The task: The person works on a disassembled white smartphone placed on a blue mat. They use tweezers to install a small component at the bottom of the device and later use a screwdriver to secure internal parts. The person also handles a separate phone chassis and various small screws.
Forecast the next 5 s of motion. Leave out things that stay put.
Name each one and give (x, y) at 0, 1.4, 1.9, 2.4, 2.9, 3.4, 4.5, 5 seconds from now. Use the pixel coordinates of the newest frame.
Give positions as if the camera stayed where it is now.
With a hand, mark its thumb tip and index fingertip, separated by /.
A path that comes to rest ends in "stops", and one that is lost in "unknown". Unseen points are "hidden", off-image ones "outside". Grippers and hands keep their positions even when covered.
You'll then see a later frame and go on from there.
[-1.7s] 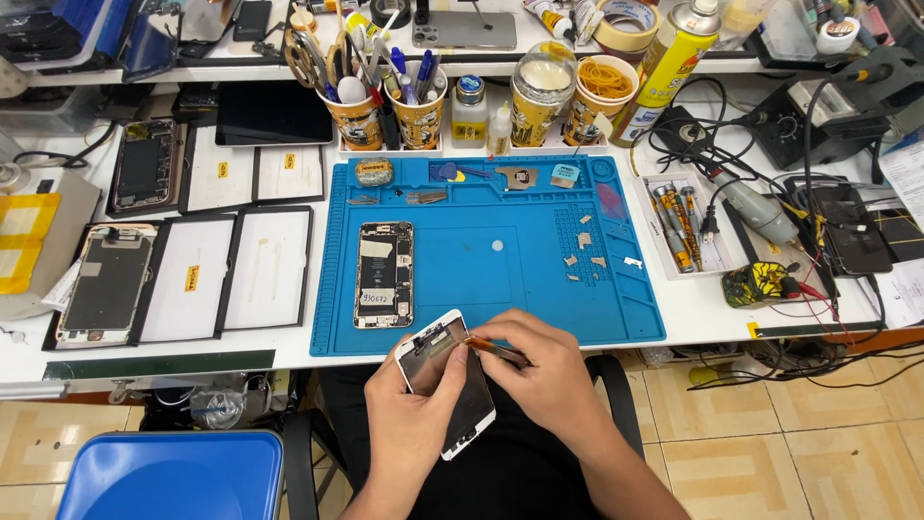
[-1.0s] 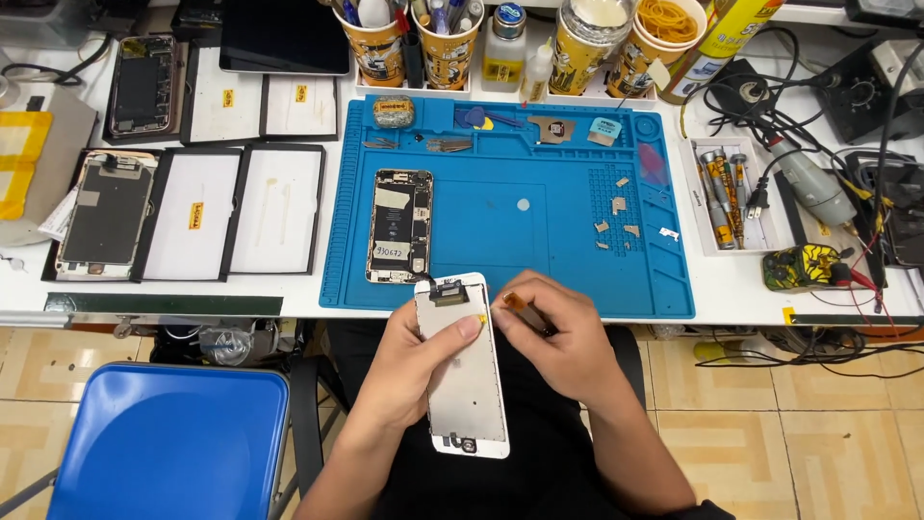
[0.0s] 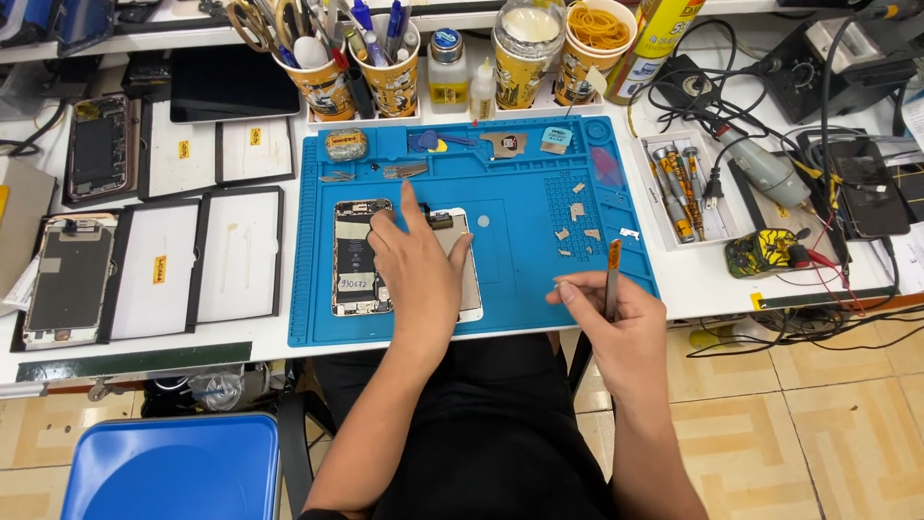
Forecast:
tweezers with orange end: (612, 279) (455, 425) (479, 383) (530, 325) (674, 174) (675, 185) stops
left hand: (466, 236)/(405, 187) (199, 378)/(204, 387) (466, 433)/(463, 413) (456, 401)/(466, 397) (453, 402)/(458, 390) (421, 374)/(463, 383) (437, 404)/(435, 394) (343, 376)/(341, 376)
right hand: (559, 287)/(559, 276) (438, 448)/(436, 458) (454, 413)/(458, 418) (545, 350)/(522, 335) (654, 221)/(665, 195) (459, 393)/(450, 380) (444, 390)/(438, 395) (421, 418)/(403, 416)

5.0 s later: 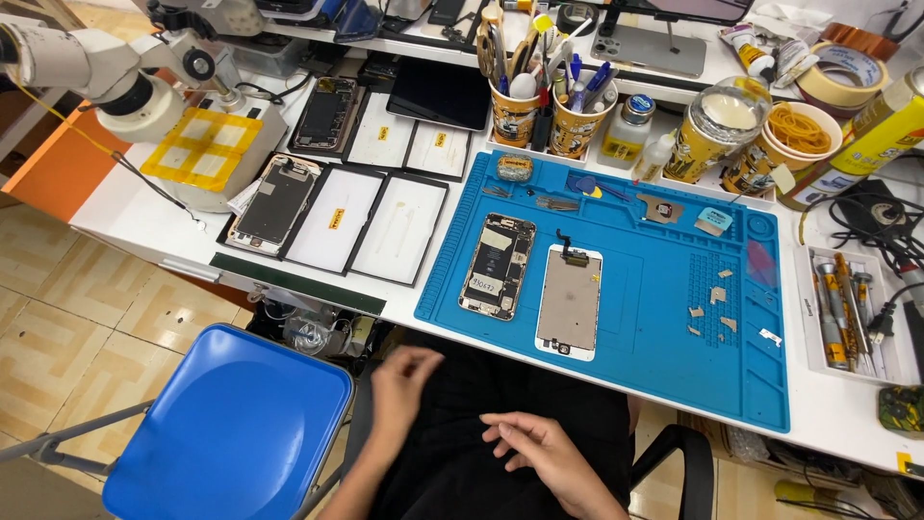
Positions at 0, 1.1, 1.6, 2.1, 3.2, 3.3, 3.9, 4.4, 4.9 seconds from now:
white phone screen with dark backplate: (277, 204) (277, 204) (282, 200) (289, 193) (623, 365) (626, 364) (627, 372) (584, 368) (660, 379)
open phone chassis with numbered tape: (497, 266) (497, 266) (497, 266) (497, 266) (505, 259) (503, 258) (488, 255) (400, 219) (398, 231)
left hand: (439, 362)/(437, 361) (330, 324)/(331, 353) (280, 215)/(242, 198) (279, 194)/(260, 187) (543, 276)/(505, 224) (540, 280)/(505, 222) (512, 269)/(463, 209) (427, 231)/(383, 175) (612, 307)/(563, 241)
right hand: (501, 428)/(482, 419) (546, 399)/(543, 394) (539, 409)/(537, 398) (538, 420)/(534, 407) (647, 386)/(644, 358) (651, 385)/(649, 355) (646, 395)/(645, 367) (611, 389)/(603, 356) (685, 403)/(684, 371)

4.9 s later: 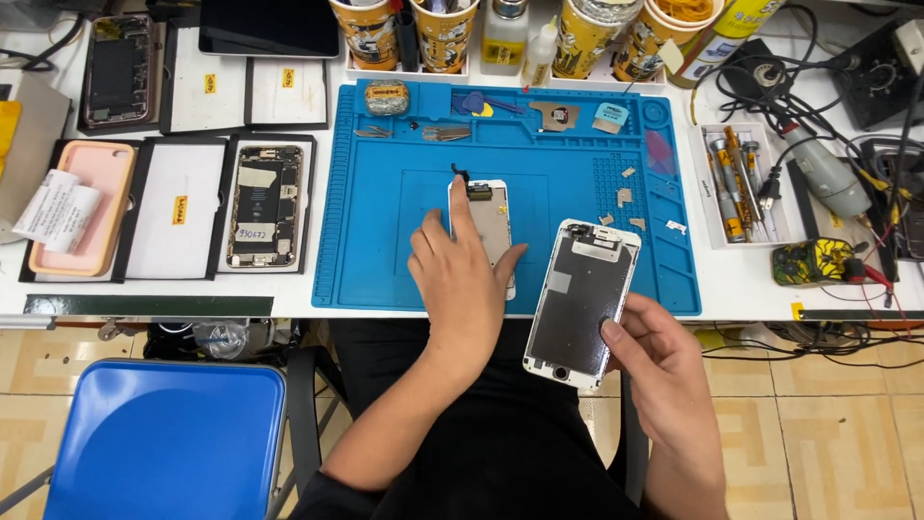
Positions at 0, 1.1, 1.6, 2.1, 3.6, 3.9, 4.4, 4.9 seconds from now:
white phone screen with silver back: (485, 235) (378, 231) stops
white phone screen with dark backplate: (582, 303) (514, 251) (505, 258) (530, 296) (493, 254) (493, 265) (491, 254) (493, 257)
silver screwdriver with orange band: hidden hidden hidden (763, 148) (542, 167) (541, 183) (527, 226) (520, 177)
left hand: (523, 244)/(453, 185) (517, 262)/(503, 216) (509, 270)/(494, 233) (528, 307)/(519, 263) (491, 320)/(502, 261) (494, 327)/(502, 271) (493, 311)/(497, 264) (451, 341)/(455, 357)
right hand: (608, 328)/(603, 294) (562, 261)/(550, 227) (741, 191)/(739, 184) (756, 170)/(765, 166) (518, 158)/(554, 101) (516, 173)/(548, 116) (510, 202)/(511, 173) (509, 177)/(511, 145)

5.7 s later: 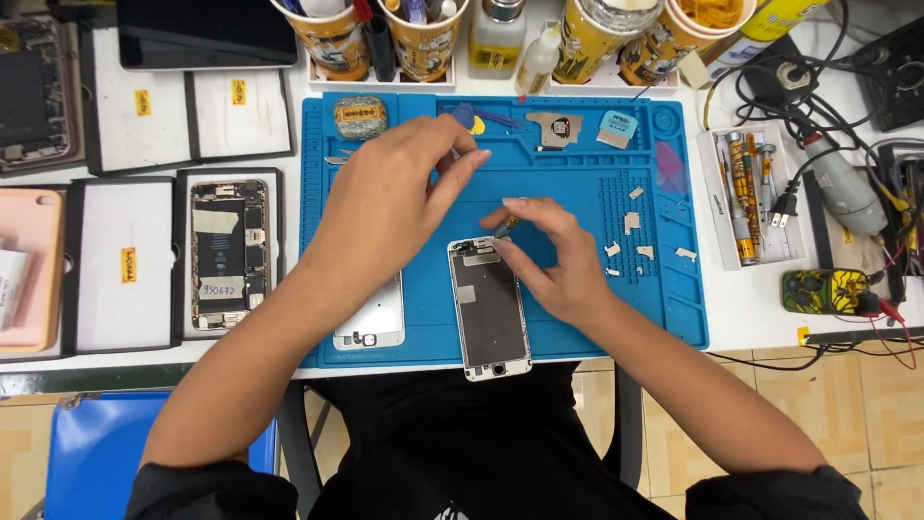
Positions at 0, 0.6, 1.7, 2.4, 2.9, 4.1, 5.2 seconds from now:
white phone screen with dark backplate: (489, 308) (489, 308) (472, 321) (490, 313) stops
silver screwdriver with orange band: (505, 227) (551, 198) (763, 188) stops
yellow patterned screwdriver: hidden hidden (753, 179) (741, 189) (733, 265) (518, 191) (501, 212)
left hand: (481, 161)/(465, 166) (467, 200)/(465, 193) (454, 336)/(459, 245) (477, 315)/(472, 237) (469, 316)/(469, 231) (477, 312)/(460, 239) (468, 309)/(464, 234)
right hand: (499, 250)/(506, 208) (528, 209)/(572, 150) (811, 204)/(809, 174) (734, 197)/(740, 204) (778, 255)/(748, 266) (513, 225)/(542, 178) (506, 241)/(504, 218)

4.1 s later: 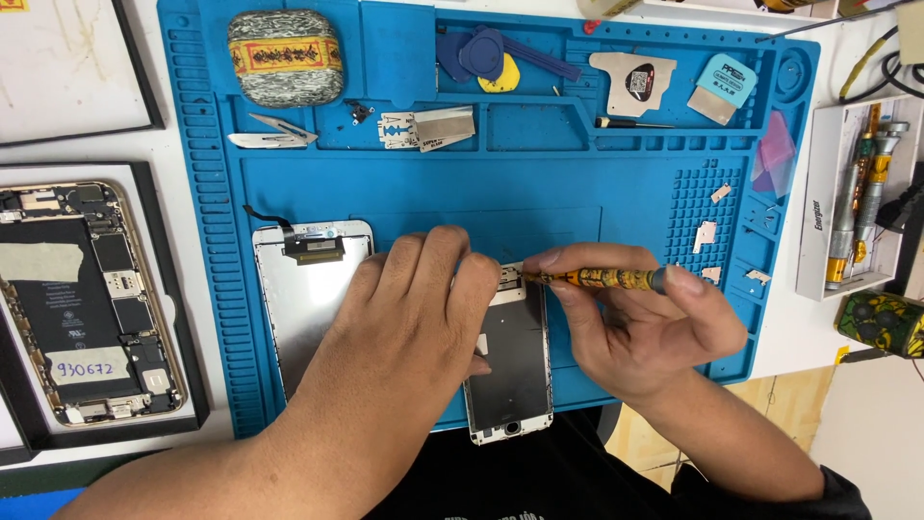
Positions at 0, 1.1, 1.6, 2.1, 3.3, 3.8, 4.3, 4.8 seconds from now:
yellow patterned screwdriver: (606, 279) (576, 328) (581, 378) (566, 356) (662, 290) (743, 300) (733, 296) (724, 313)
left hand: (488, 370)/(472, 282) (478, 375)/(482, 291) (470, 272)/(494, 217) (482, 285)/(513, 235) (510, 317)/(521, 296) (510, 248)/(518, 239) (516, 221)/(527, 214) (515, 292)/(491, 215)
right hand: (567, 290)/(668, 284) (563, 338)/(585, 349) (563, 358)/(566, 363) (533, 346)/(553, 336) (613, 292)/(766, 234) (678, 287)/(881, 258) (669, 286)/(861, 251) (650, 296)/(836, 291)

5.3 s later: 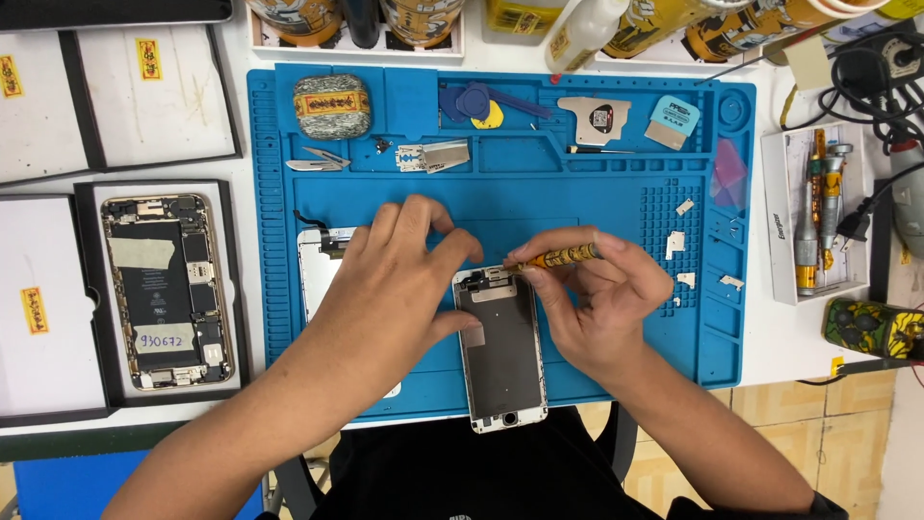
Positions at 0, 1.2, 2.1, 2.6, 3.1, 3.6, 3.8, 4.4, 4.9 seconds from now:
yellow patterned screwdriver: (557, 257) (518, 325) (530, 313) (527, 300) (531, 264) (592, 250) (617, 251) (650, 243) (621, 234)
left hand: (471, 329)/(473, 257) (471, 336)/(467, 251) (475, 346)/(473, 271) (467, 343)/(462, 268) (474, 266)/(480, 248) (495, 281)/(503, 270) (519, 271)/(509, 258) (502, 203)/(496, 197) (479, 247)/(483, 235)
right hand: (531, 268)/(599, 244) (510, 327)/(485, 307) (523, 320)/(507, 295) (515, 313)/(516, 281) (529, 275)/(548, 232) (563, 263)/(662, 205) (578, 263)/(691, 219) (611, 251)/(734, 206) (586, 243)/(691, 193)

